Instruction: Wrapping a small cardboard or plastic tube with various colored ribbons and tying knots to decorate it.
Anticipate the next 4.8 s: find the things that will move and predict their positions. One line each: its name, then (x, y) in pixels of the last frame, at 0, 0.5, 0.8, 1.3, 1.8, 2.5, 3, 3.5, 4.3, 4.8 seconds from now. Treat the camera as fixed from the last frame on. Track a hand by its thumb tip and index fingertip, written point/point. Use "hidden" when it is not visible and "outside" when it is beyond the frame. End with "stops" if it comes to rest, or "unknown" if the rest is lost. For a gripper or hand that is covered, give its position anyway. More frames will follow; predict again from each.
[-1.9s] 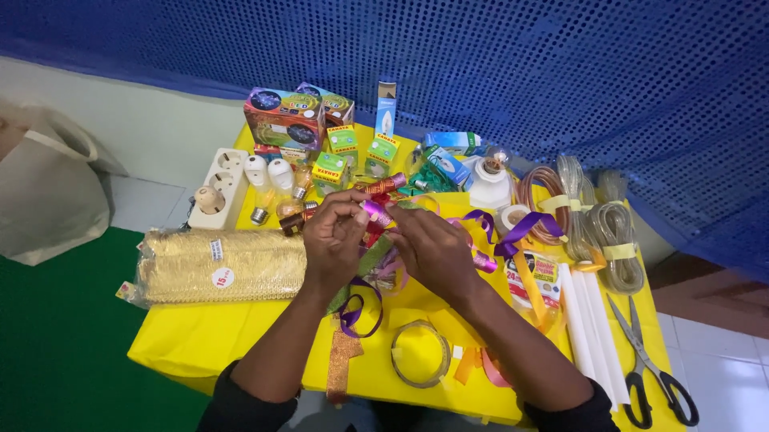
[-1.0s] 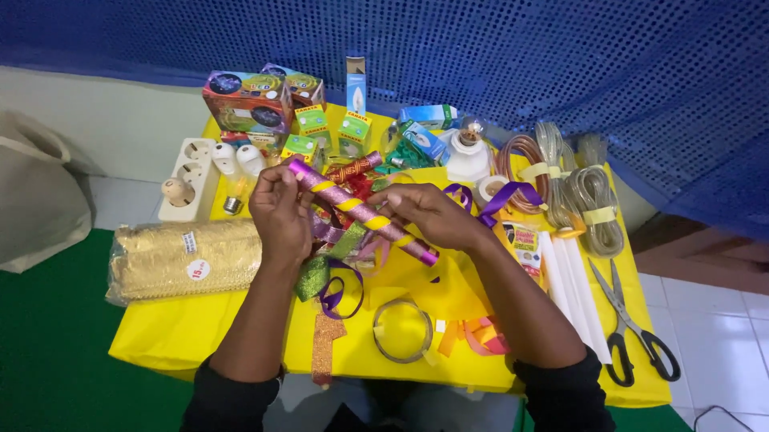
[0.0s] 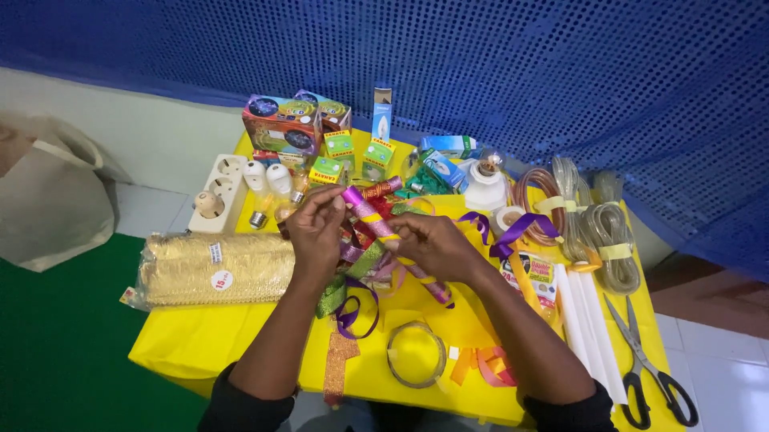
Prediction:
pink tube wrapped with yellow spiral ribbon: (398, 246) (396, 242) (396, 242) (389, 248) (396, 283) (409, 305) (423, 312) (420, 309) (412, 243) (423, 251)
left hand: (339, 202)/(343, 189) (346, 203)/(345, 194) (353, 207)/(349, 201) (349, 206)/(354, 201) (365, 218)/(368, 218) (386, 237)/(384, 241) (381, 250)/(380, 259) (374, 256)/(368, 253) (354, 212)/(354, 212) (370, 247)/(371, 237)
right hand: (390, 248)/(380, 232) (389, 240)/(380, 229) (390, 238)/(378, 217) (364, 225)/(367, 217) (373, 247)/(381, 234) (399, 257)/(405, 256) (401, 255)/(406, 249) (394, 256)/(392, 256) (420, 267)/(422, 247) (436, 264)/(434, 244)

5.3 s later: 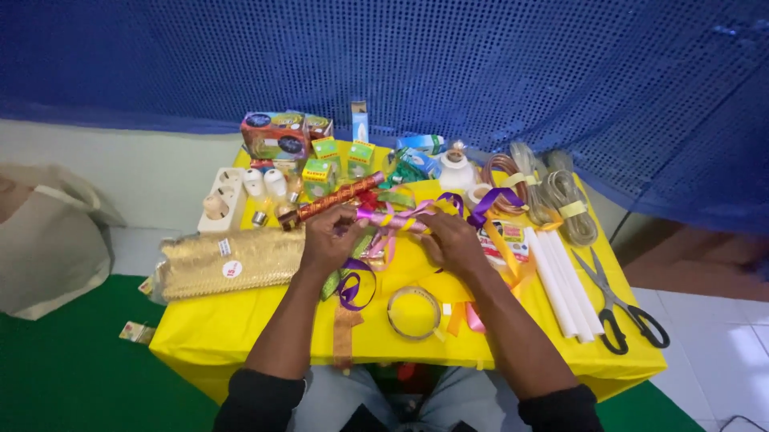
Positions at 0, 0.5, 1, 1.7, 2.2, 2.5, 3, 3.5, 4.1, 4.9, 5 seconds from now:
left hand: (368, 221)/(360, 225) (363, 220)/(362, 219) (362, 227)/(357, 220) (364, 218)/(358, 223) (356, 218)/(357, 214) (355, 219)/(356, 221) (353, 219)/(356, 224) (357, 218)/(353, 228) (376, 217)/(368, 216) (357, 214)/(362, 199) (356, 211)/(362, 201)
right hand: (419, 236)/(416, 218) (419, 233)/(419, 213) (420, 229)/(421, 213) (418, 230)/(419, 216) (419, 231)/(419, 218) (416, 233)/(417, 221) (411, 236)/(417, 223) (416, 238)/(418, 227) (430, 237)/(432, 221) (418, 231)/(421, 218) (416, 231)/(421, 218)

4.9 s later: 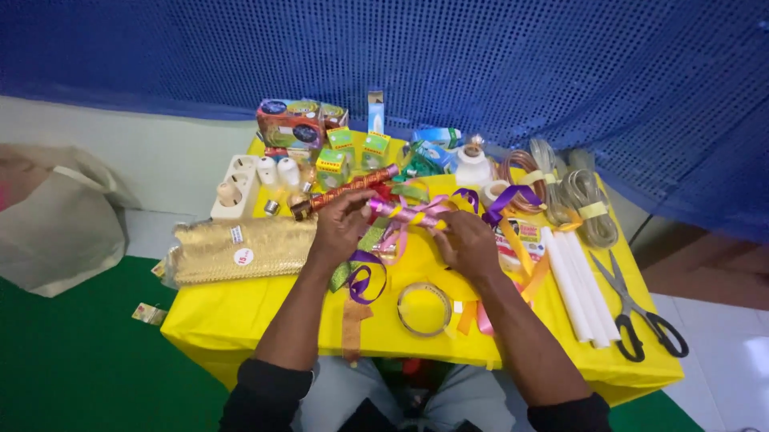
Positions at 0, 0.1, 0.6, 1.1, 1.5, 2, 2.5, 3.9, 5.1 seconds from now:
pink tube wrapped with yellow spiral ribbon: (418, 217) (419, 219) (418, 220) (417, 222) (419, 220) (417, 220) (415, 221) (413, 225) (395, 190)
left hand: (370, 209)/(376, 195) (369, 207)/(376, 197) (365, 205)/(378, 200) (364, 204)/(376, 198) (365, 207)/(370, 195) (376, 218)/(375, 195) (375, 214)/(377, 195) (378, 218)/(378, 214) (338, 195)/(331, 182)
right hand: (432, 229)/(435, 215) (429, 228)/(435, 216) (432, 229)/(435, 215) (430, 232)/(436, 218) (429, 230)/(438, 217) (429, 231)/(435, 217) (428, 230)/(433, 216) (430, 233)/(434, 220) (453, 216)/(475, 189)

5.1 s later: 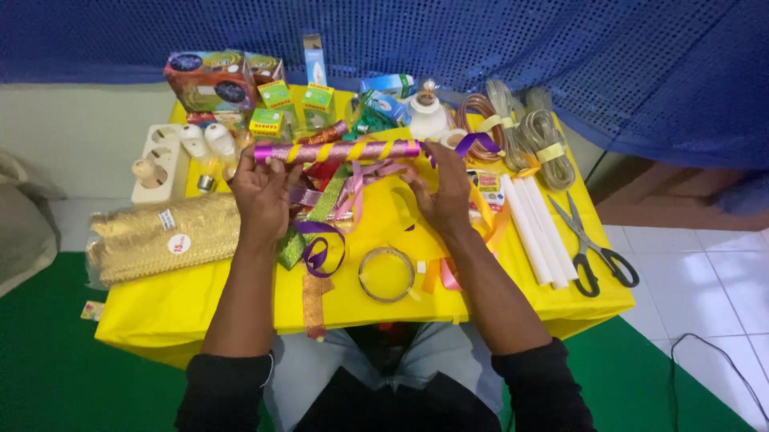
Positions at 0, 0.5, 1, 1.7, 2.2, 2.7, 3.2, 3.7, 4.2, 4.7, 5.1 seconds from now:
pink tube wrapped with yellow spiral ribbon: (339, 151) (340, 160) (338, 161) (333, 164) (334, 164) (332, 166) stops
left hand: (276, 163)/(266, 148) (280, 168)/(268, 147) (297, 171)/(287, 152) (311, 170)/(300, 148) (305, 168)/(300, 150) (297, 169)/(297, 155) (298, 170)/(297, 154) (315, 174)/(303, 155) (327, 183)/(312, 158) (324, 178)/(310, 158) (328, 187)/(311, 160)
right hand: (405, 174)/(425, 142) (409, 171)/(415, 151) (401, 177)/(408, 162) (395, 180)/(401, 164) (396, 183)/(402, 169) (396, 184)/(403, 172) (392, 185)/(399, 174) (393, 185)/(398, 170) (387, 186)/(396, 166) (388, 187)/(396, 170) (390, 187)/(398, 171)

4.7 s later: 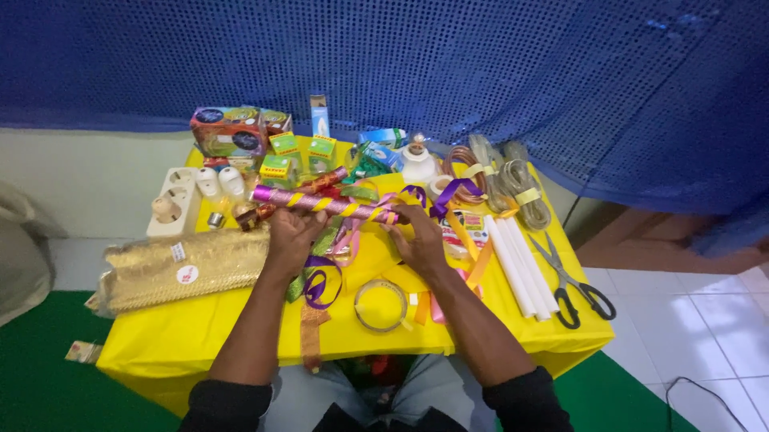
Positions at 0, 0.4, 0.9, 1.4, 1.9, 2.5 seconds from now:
right hand: (384, 222)/(391, 207) (386, 223)/(393, 209) (376, 229)/(379, 212) (370, 238)/(369, 221) (369, 240)/(367, 221) (378, 230)/(377, 215)

